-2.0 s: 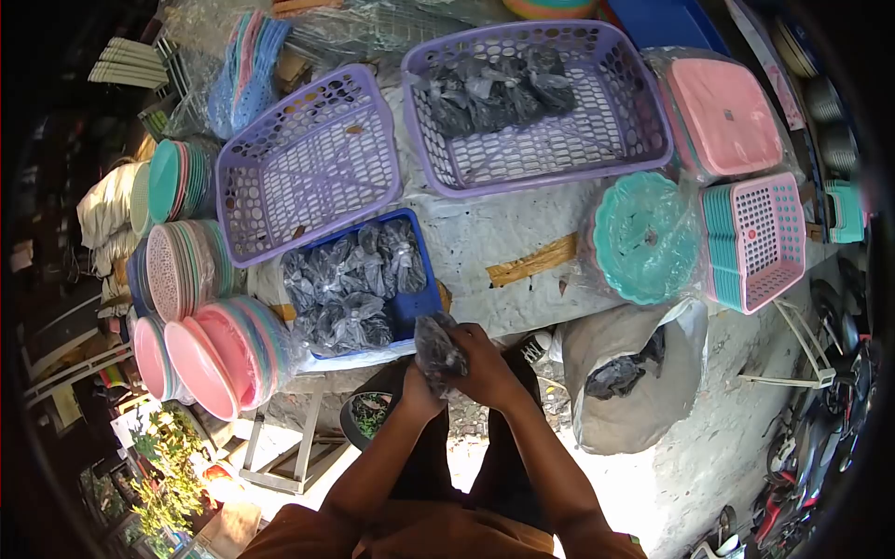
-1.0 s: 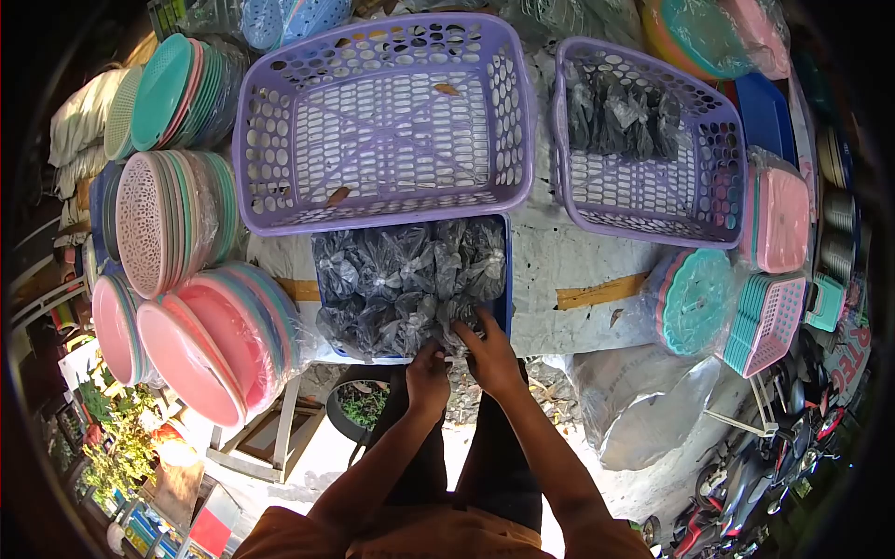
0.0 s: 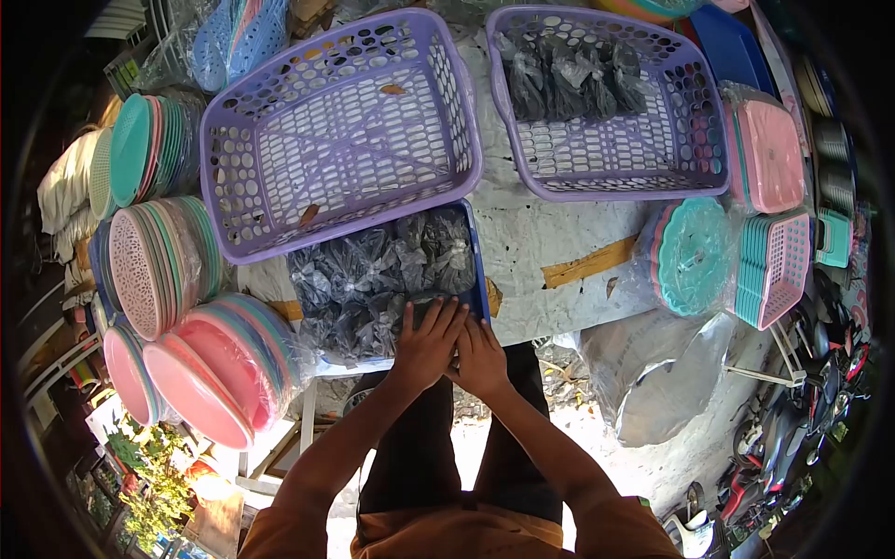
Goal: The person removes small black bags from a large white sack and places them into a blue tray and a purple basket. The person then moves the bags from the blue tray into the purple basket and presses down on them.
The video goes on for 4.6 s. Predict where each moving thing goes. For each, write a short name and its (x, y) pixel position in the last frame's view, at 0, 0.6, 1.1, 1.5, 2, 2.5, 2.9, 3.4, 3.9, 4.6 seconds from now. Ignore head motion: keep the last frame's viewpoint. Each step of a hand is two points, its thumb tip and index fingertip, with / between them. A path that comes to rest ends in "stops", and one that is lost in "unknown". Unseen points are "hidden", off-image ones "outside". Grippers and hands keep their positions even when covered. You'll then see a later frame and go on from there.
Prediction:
small black plastic-wrapped bag: hidden hidden hidden hidden hidden (673, 365) (686, 409) (677, 410) (681, 407) (494, 357)
left hand: (456, 342)/(463, 314) (439, 340)/(449, 318) (448, 345)/(458, 322) (572, 388)/(574, 377) (643, 378)/(650, 350) (653, 379)/(661, 354) (683, 379)/(676, 375) (659, 368)/(669, 381) (659, 386)/(668, 380) (472, 349)/(489, 337)
right hand: (443, 356)/(462, 314) (444, 361)/(468, 319) (488, 368)/(504, 337) (649, 398)/(660, 388) (665, 353)/(677, 344) (674, 388)/(685, 373) (685, 442)/(700, 432) (681, 451)/(698, 436) (680, 450)/(710, 432) (500, 388)/(508, 339)

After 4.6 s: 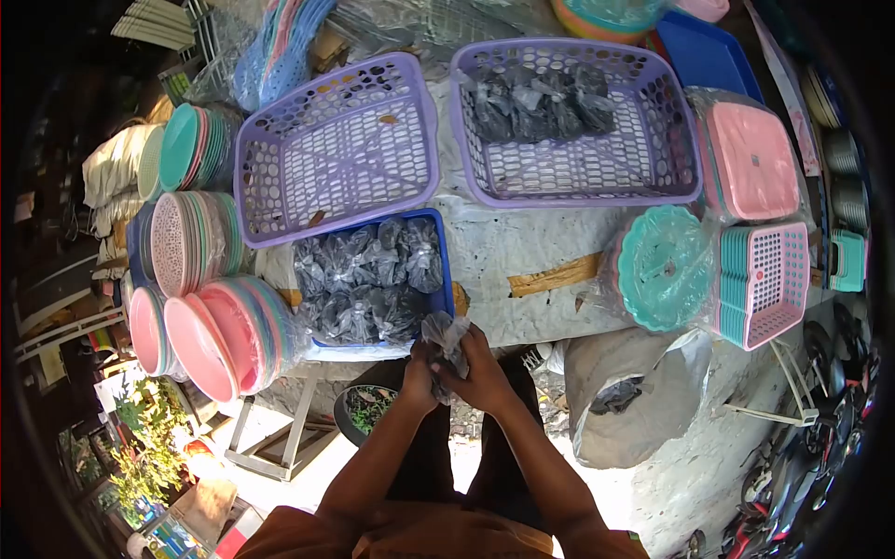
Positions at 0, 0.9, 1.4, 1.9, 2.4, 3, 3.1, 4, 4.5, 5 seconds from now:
small black plastic-wrapped bag: (445, 347) (435, 317) (434, 317) (436, 315) (433, 295) hidden hidden hidden hidden (431, 313)
small black plastic-wrapped bag: hidden hidden hidden hidden hidden hidden hidden (620, 391) (652, 419) (598, 399)
left hand: (428, 338)/(449, 332) (414, 346)/(408, 327) (410, 361)/(410, 348) (408, 359)/(410, 344) (420, 327)/(410, 288) (459, 334)/(448, 293) (490, 348)/(484, 309) (594, 397)/(604, 367) (641, 384)/(643, 375) (578, 354)/(594, 379)
right hand: (442, 372)/(455, 329) (439, 347)/(451, 315) (443, 341)/(447, 321) (445, 348)/(446, 333) (412, 331)/(419, 297) (562, 414)/(578, 401) (603, 413)/(618, 403) (602, 413)/(615, 404) (636, 453)/(659, 450) (601, 457)/(628, 458)

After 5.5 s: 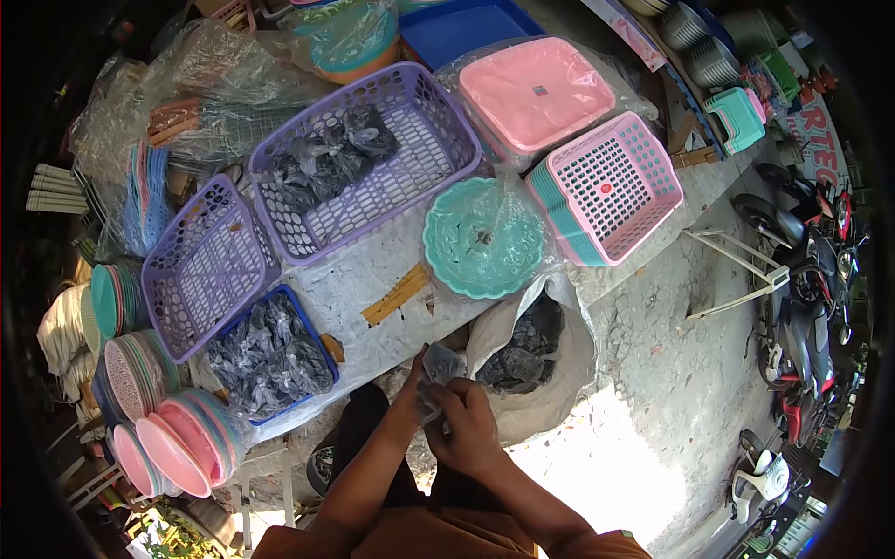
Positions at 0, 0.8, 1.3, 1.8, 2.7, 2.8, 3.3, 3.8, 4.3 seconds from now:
small black plastic-wrapped bag: (441, 375) (412, 360) (253, 399) (213, 367) stops
left hand: (416, 349)/(445, 355) (380, 358)/(389, 343) (238, 400)/(252, 386) (203, 375)/(208, 365) (220, 381)/(209, 371) (249, 389)/(242, 379) (457, 394)/(448, 364) (481, 378)/(473, 342) (479, 376)/(472, 347)
right hand: (433, 422)/(434, 390) (403, 383)/(426, 324) (256, 431)/(229, 386) (217, 389)/(199, 359) (245, 403)/(224, 372) (280, 413)/(265, 389) (499, 376)/(510, 364) (528, 350)/(534, 342) (522, 378)/(536, 361)

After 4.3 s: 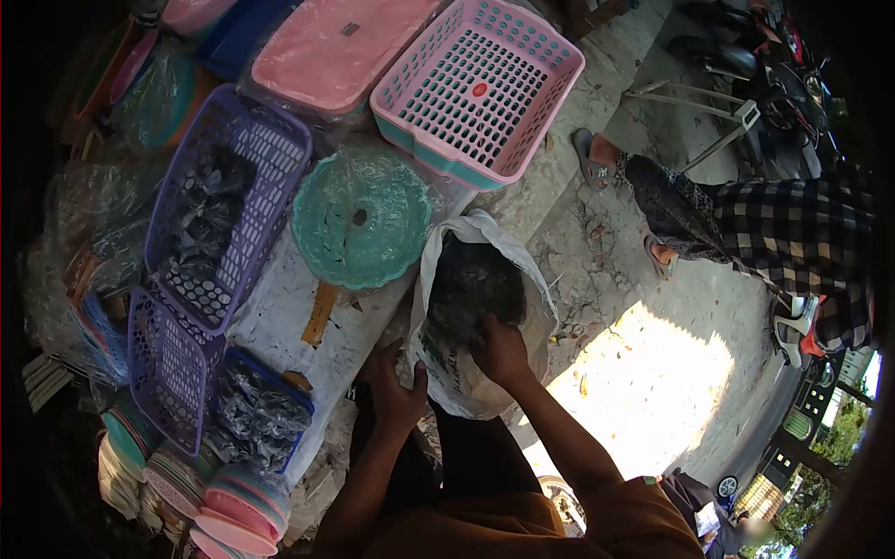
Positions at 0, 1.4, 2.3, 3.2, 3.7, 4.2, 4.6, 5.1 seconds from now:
small black plastic-wrapped bag: (466, 310) (388, 364) (221, 435) (216, 421) hidden hidden hidden hidden
left hand: (417, 367)/(393, 342) (311, 383)/(334, 351) (236, 463)/(218, 459) (245, 457)/(239, 456) (359, 408)/(358, 396) (418, 360)/(400, 336) stops
right hand: (474, 343)/(482, 319) (373, 364)/(373, 339) (228, 453)/(205, 435) (262, 454)/(241, 431) (439, 362)/(442, 350) (442, 323)/(438, 308) (441, 323)/(440, 310) (463, 351)/(470, 325)

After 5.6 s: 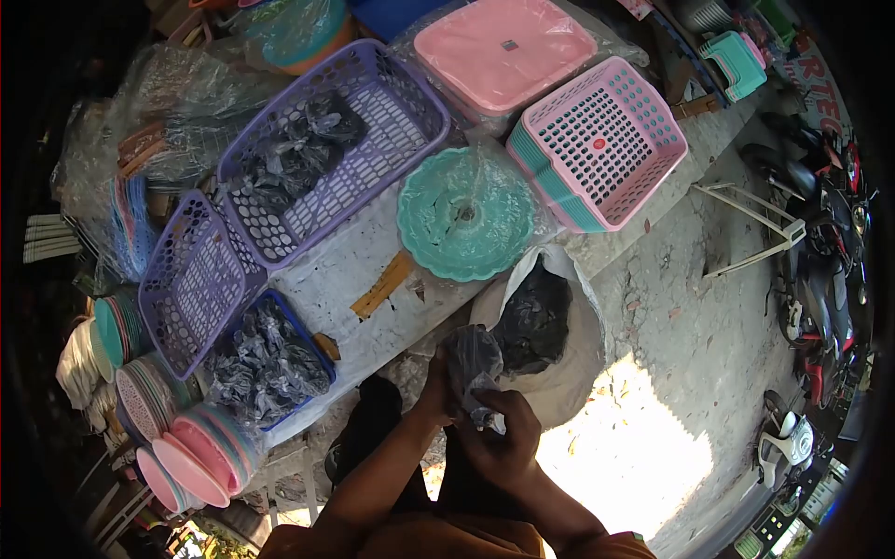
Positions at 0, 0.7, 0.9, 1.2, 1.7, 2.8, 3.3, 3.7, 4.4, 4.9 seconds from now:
small black plastic-wrapped bag: (473, 363) (442, 358) (445, 359) (441, 365) (415, 209) (345, 110) (356, 110) stops
left hand: (434, 344)/(479, 335) (391, 338)/(443, 324) (391, 338)/(441, 330) (404, 369)/(428, 339) (328, 248)/(312, 225) (322, 247)/(322, 230) (359, 274)/(337, 230) (494, 362)/(471, 322) (465, 354)/(454, 321) (478, 370)/(455, 338)
right hand: (462, 420)/(481, 393) (428, 417)/(433, 406) (432, 417)/(439, 407) (409, 412)/(430, 377) (375, 214)/(391, 177) (311, 124)/(335, 93) (456, 394)/(457, 382) (531, 334)/(547, 319) (548, 339)/(562, 336) (530, 379)/(557, 348)

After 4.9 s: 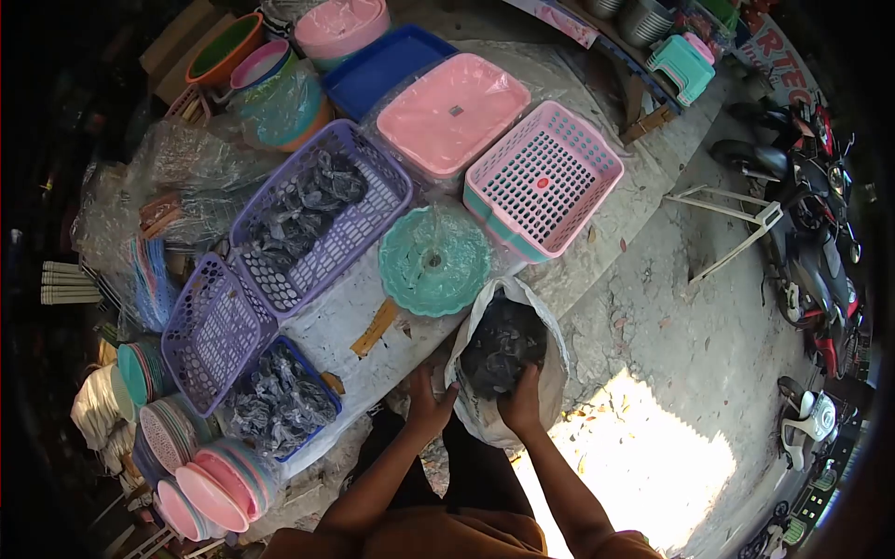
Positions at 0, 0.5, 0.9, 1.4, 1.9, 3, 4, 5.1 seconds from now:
small black plastic-wrapped bag: (496, 369) (417, 468) (388, 487) (377, 475) (425, 394) (334, 169) (361, 161) (361, 161)
left hand: (453, 387)/(431, 361) (361, 419)/(444, 413) (349, 433)/(406, 414) (341, 426)/(393, 411) (346, 435)/(369, 376) (342, 289)/(333, 269) (428, 362)/(411, 336) (454, 388)/(446, 362)
right hand: (502, 392)/(520, 363) (434, 511)/(449, 493) (410, 548)/(414, 525) (389, 548)/(380, 523) (405, 400)/(425, 359) (325, 180)/(333, 146) (489, 389)/(496, 380) (498, 349)/(509, 340)

